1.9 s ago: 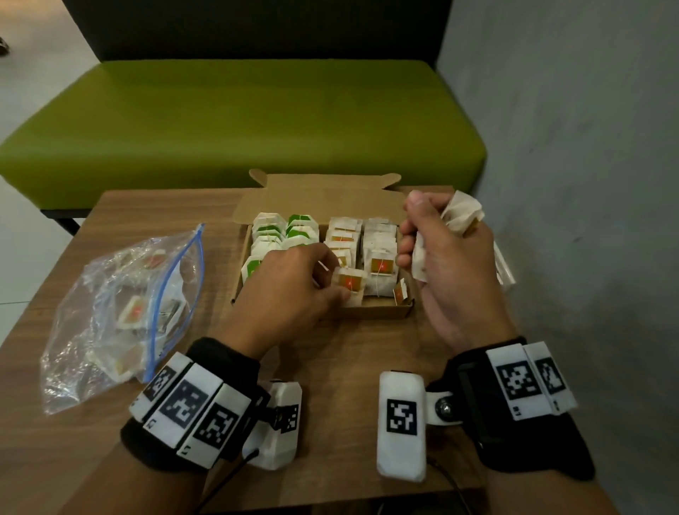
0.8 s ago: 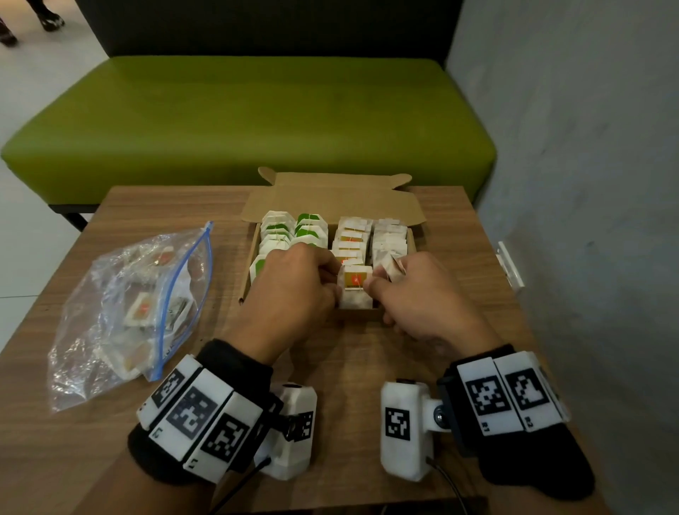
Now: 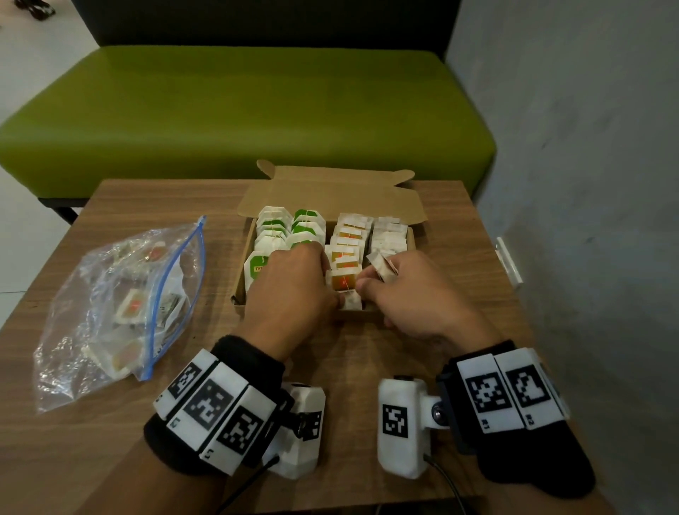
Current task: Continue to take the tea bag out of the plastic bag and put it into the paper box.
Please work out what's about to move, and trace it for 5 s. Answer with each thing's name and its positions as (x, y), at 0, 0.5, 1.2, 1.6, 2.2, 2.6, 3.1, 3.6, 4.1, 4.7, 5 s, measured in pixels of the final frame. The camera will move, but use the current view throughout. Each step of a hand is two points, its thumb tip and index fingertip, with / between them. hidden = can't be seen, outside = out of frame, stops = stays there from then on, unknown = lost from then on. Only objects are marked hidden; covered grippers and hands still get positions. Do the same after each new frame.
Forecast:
bunch of white tea bags: (382, 265) (397, 242) (384, 244) (392, 252) (426, 262) (393, 282) (479, 231) (460, 254) (431, 254) (440, 238) (438, 238)
tea bag with orange tag: hidden hidden (371, 228) (349, 219) (353, 221) (360, 220) (373, 224) (391, 282) stops
tea bag with orange tag: hidden hidden hidden hidden hidden hidden hidden hidden (417, 265) (402, 223) (401, 217)
left hand: (344, 293)/(330, 270) (367, 216)/(347, 221) (386, 232)/(369, 219) (333, 207)/(340, 210) (357, 197)/(355, 200) (377, 200)/(369, 195) (370, 204)/(380, 201) (394, 262)/(395, 257) (426, 266)/(419, 245) (391, 193)/(385, 205) (401, 205)/(400, 215)
right hand: (356, 273)/(353, 278) (361, 247)/(369, 252) (344, 252)/(360, 219) (385, 209)/(362, 215) (404, 216)/(415, 231) (361, 235)/(353, 228) (482, 161)/(476, 179) (466, 193)/(457, 208) (445, 202)/(417, 223) (402, 225)/(393, 216) (394, 224)/(387, 225)

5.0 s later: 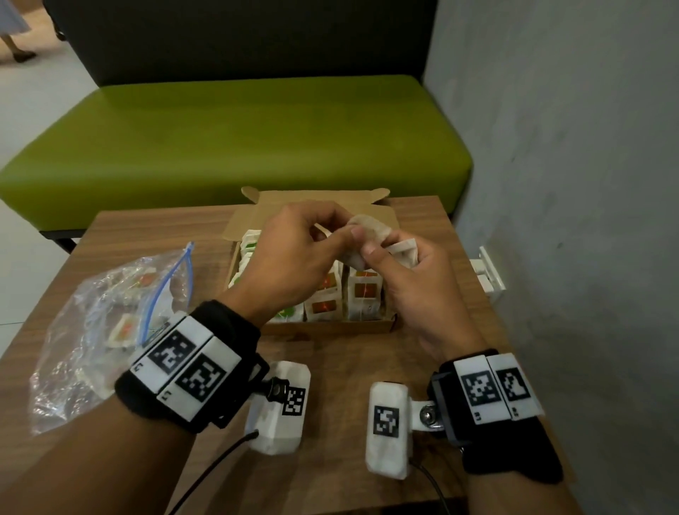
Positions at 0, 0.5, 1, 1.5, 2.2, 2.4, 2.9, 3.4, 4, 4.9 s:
bunch of white tea bags: (403, 253) (400, 250) (405, 252) (397, 251) (390, 248) (376, 259) (371, 269) (385, 258) (400, 242) (457, 229)
tea bag with orange tag: (367, 236) (335, 220) (331, 214) (347, 236) (335, 228) (335, 206) (332, 211) (326, 211) (346, 245) (340, 229)
left hand: (365, 224)/(366, 233) (326, 195)/(331, 211) (323, 190)/(333, 196) (345, 213)/(349, 221) (332, 210)/(330, 226) (321, 192)/(324, 202) (326, 180)/(332, 202) (328, 176)/(333, 207) (353, 201)/(350, 238) (329, 223)/(339, 216)
right hand: (362, 242)/(357, 243) (363, 250)/(359, 248) (364, 244)/(362, 240) (357, 242)/(353, 259) (351, 238)/(338, 255) (338, 249)/(331, 268) (335, 274)/(336, 248) (351, 248)/(347, 261) (360, 226)/(364, 226) (424, 200)/(416, 218)

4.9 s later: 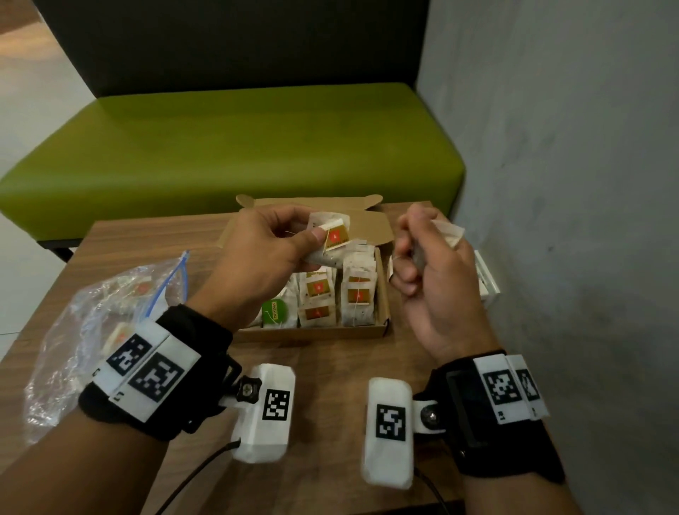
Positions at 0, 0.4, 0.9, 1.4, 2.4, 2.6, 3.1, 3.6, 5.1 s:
bunch of white tea bags: (443, 236) (392, 261) (410, 262) (441, 260) hidden hidden hidden hidden hidden
tea bag with orange tag: (331, 237) (348, 235) (350, 248) (358, 303) hidden hidden hidden hidden hidden
tea bag with orange tag: hidden hidden hidden hidden (377, 279) (360, 239) (342, 228) (332, 246) (323, 228)
left hand: (320, 231)/(330, 225) (340, 233)/(344, 222) (350, 244)/(347, 248) (358, 301)/(357, 281) (387, 274)/(389, 258) (362, 230)/(355, 239) (324, 219)/(329, 219) (326, 226)/(336, 230) (311, 198)/(321, 194)
right hand: (411, 208)/(403, 226) (352, 238)/(348, 239) (373, 243)/(368, 252) (411, 233)/(408, 243) (416, 219)/(344, 241) (369, 236)/(350, 244) (366, 247)/(358, 250) (345, 256)/(337, 258) (345, 239)/(342, 261)

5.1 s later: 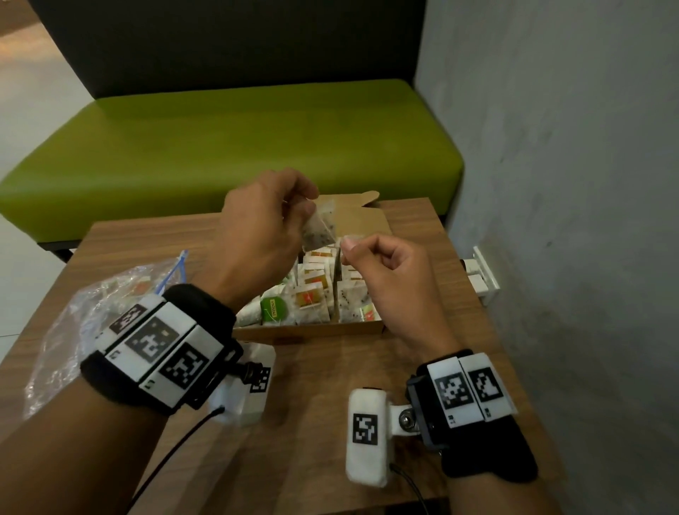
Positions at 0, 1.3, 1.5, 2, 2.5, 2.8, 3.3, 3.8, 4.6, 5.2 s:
tea bag with orange tag: (319, 225) (317, 206) (311, 208) (322, 244) (332, 248) (328, 238) (336, 270) (352, 301) (355, 300) (362, 303)
left hand: (307, 196)/(316, 191) (302, 186)/(311, 198) (300, 181)/(310, 204) (325, 216)/(332, 234) (318, 207)/(342, 250) (323, 228)/(322, 241) (329, 270)/(323, 275) (352, 295)/(342, 298) (358, 289)/(348, 288) (201, 230)/(191, 252)
right hand: (341, 236)/(338, 258) (330, 251)/(317, 269) (338, 237)/(325, 253) (345, 230)/(335, 216) (337, 229)/(349, 228) (332, 235)/(336, 223) (368, 250)/(361, 254) (359, 312)/(354, 317) (362, 299)/(360, 301) (211, 297)/(214, 305)

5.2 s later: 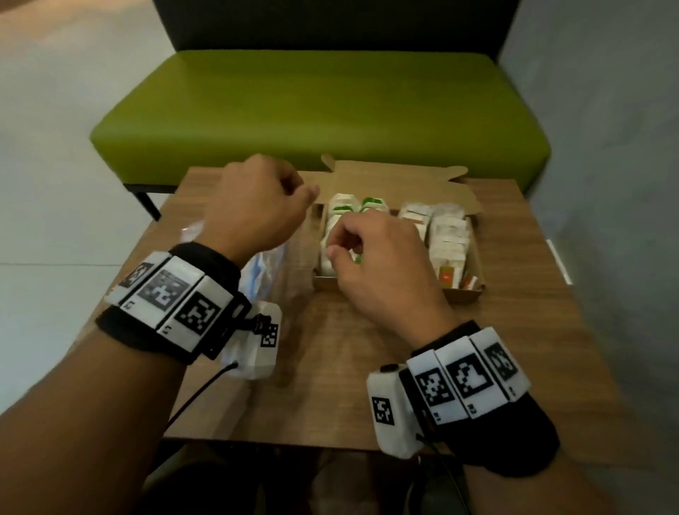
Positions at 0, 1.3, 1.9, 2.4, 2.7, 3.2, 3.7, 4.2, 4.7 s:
clear zip bag with blue seal: (255, 274) (205, 277) (210, 301) (213, 303) (229, 309) (237, 275) (230, 266) (231, 253) (231, 253)
handful of white tea bags: hidden hidden hidden hidden hidden (254, 245) (297, 225) (341, 190) (477, 226)
tea bag with orange tag: hidden hidden hidden hidden hidden hidden hidden (290, 193) (385, 217)
left hand: (320, 179)/(306, 199) (192, 286)/(197, 240) (202, 288)/(198, 288) (188, 291)/(206, 283) (204, 282)/(202, 277) (195, 230)/(205, 264) (198, 248)/(180, 238) (268, 163)/(284, 186) (378, 200)/(383, 207)
right hand: (328, 243)/(328, 250) (224, 312)/(219, 310) (261, 270)/(267, 264) (263, 263)/(267, 272) (274, 266)/(277, 270) (261, 248)/(258, 245) (289, 222)/(286, 225) (303, 192)/(301, 194) (441, 207)/(441, 203)

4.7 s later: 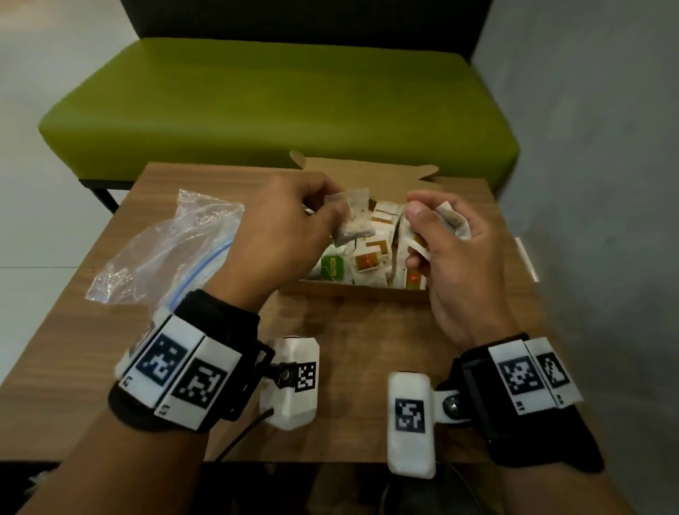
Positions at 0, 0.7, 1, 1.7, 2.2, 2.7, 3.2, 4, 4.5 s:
handful of white tea bags: (443, 225) (421, 242) (420, 234) (398, 251) (413, 241) (427, 226) (435, 221) (419, 237) (442, 250)
tea bag with orange tag: (352, 216) (377, 212) (387, 210) (367, 182) (359, 203) (383, 228) (385, 224) (383, 211) (377, 261)
left hand: (344, 197)/(350, 206) (372, 194)/(380, 191) (382, 199)/(386, 207) (351, 169)/(354, 192) (358, 173)/(352, 214) (398, 197)/(382, 225) (384, 207)/(385, 216) (382, 199)/(384, 197) (376, 256)/(368, 256)
right hand: (409, 206)/(408, 201) (383, 232)/(384, 201) (385, 216)/(380, 215) (366, 232)/(356, 243) (377, 228)/(377, 238) (402, 198)/(393, 211) (401, 197)/(391, 204) (378, 233)/(374, 225) (411, 244)/(406, 244)

